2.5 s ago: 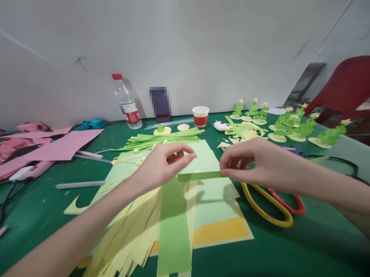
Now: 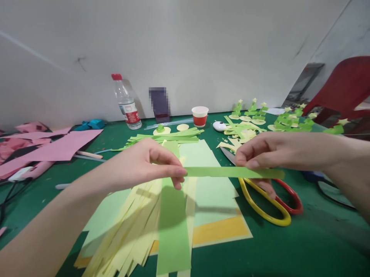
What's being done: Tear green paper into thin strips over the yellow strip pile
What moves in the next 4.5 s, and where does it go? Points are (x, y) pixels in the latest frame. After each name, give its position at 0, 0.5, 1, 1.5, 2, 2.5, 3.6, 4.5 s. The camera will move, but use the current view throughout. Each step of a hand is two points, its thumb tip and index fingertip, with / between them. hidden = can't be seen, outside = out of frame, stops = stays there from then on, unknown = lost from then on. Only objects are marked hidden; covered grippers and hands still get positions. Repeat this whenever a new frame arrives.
folded green paper strip: (211, 172) (186, 161) (228, 181) (201, 155) (193, 145) (207, 173) hidden (248, 123)
left hand: (186, 173)/(181, 190) (182, 164)/(180, 177) (206, 188)/(202, 205) (186, 159)/(182, 179) (183, 154)/(180, 170) (197, 175)/(213, 173) (163, 143)/(162, 147) (195, 159)/(196, 176)
right hand: (240, 169)/(260, 182) (257, 131)/(262, 145) (213, 183)/(212, 192) (236, 154)/(241, 163) (261, 119)/(266, 128) (216, 176)/(217, 188) unknown

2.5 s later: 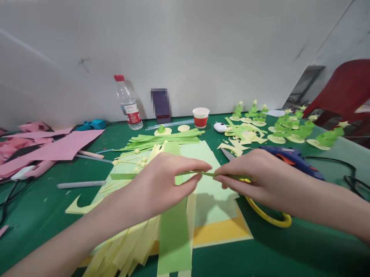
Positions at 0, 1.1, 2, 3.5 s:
folded green paper strip: (208, 174) hidden (249, 125) (221, 162)
left hand: (199, 175)/(214, 174) (164, 143)/(163, 148) (196, 159)/(197, 176) (214, 172)/(219, 167)

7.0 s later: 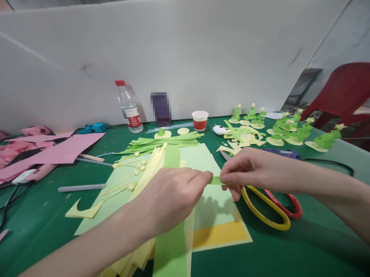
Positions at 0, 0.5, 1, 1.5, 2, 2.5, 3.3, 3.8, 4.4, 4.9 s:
folded green paper strip: (216, 181) (256, 155) (219, 198) (229, 179) (229, 177) (210, 190) (214, 174) (216, 175) (212, 183) (230, 173)
left hand: (199, 180)/(207, 183) (166, 158)/(183, 158) (227, 204)/(226, 219) (199, 189)/(196, 207) (185, 168)/(183, 177) (206, 187)/(213, 195) (194, 171)/(197, 176) (194, 160)/(197, 166) (206, 181)/(206, 195) (189, 166)/(182, 177)
right hand: (220, 181)/(236, 202) (255, 155)/(280, 171) (224, 197)/(236, 221) (259, 169)/(265, 186) (235, 177)/(254, 193) (215, 191)/(226, 209) (227, 177)/(238, 194) (225, 175)/(234, 190) (212, 182)/(213, 188) (225, 176)/(243, 182)

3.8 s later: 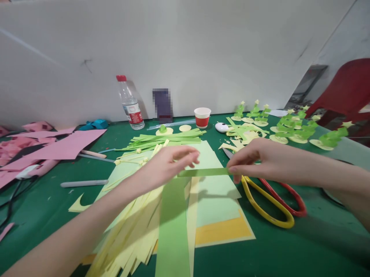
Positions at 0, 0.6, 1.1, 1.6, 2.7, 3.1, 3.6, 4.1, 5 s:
folded green paper strip: (220, 172) (216, 180) (235, 169) (218, 191) (223, 220) (224, 238) (223, 262) (211, 243) (208, 214)
left hand: (197, 156)/(200, 163) (210, 177)/(209, 192) (193, 162)/(186, 174) (214, 184)/(205, 205) (191, 218)/(185, 246) (203, 244)/(202, 242) (210, 272)/(203, 256) (207, 263)/(203, 250) (190, 249)/(190, 232)
right hand: (229, 172)/(238, 187) (216, 179)/(216, 185) (230, 172)/(248, 179) (216, 189)/(226, 197) (306, 184)/(326, 198) (246, 254)/(229, 247) (213, 257)/(210, 263) (202, 248)/(198, 227) (295, 194)/(291, 186)

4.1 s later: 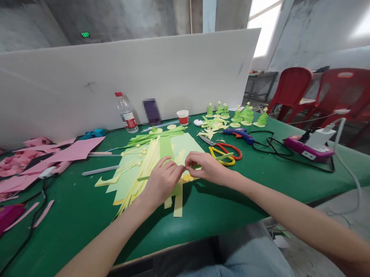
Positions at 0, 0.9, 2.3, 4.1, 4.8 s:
folded green paper strip: (186, 168) (186, 161) (181, 160) (208, 161) (189, 178)
left hand: (182, 169)/(183, 173) (174, 163)/(176, 166) (167, 160)/(170, 165) (184, 146)/(189, 151) (186, 158)/(187, 165)
right hand: (182, 171)/(180, 166) (228, 144)/(228, 142) (195, 164)/(197, 165) (190, 148)/(185, 153) (177, 164)/(172, 168)

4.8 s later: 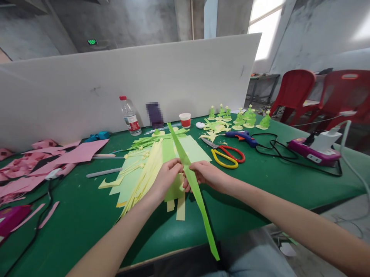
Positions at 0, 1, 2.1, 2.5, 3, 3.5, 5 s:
folded green paper strip: (192, 180) (185, 180) (213, 160) (199, 148) (206, 145) (201, 147) (200, 144)
left hand: (188, 160)/(190, 167) (195, 167)/(189, 177) unknown
right hand: (179, 167)/(175, 170) (206, 134)/(202, 136) (198, 122)/(199, 125) (189, 129)/(193, 135) (188, 129)/(194, 137) (189, 129)/(193, 138) (194, 124)/(202, 133)

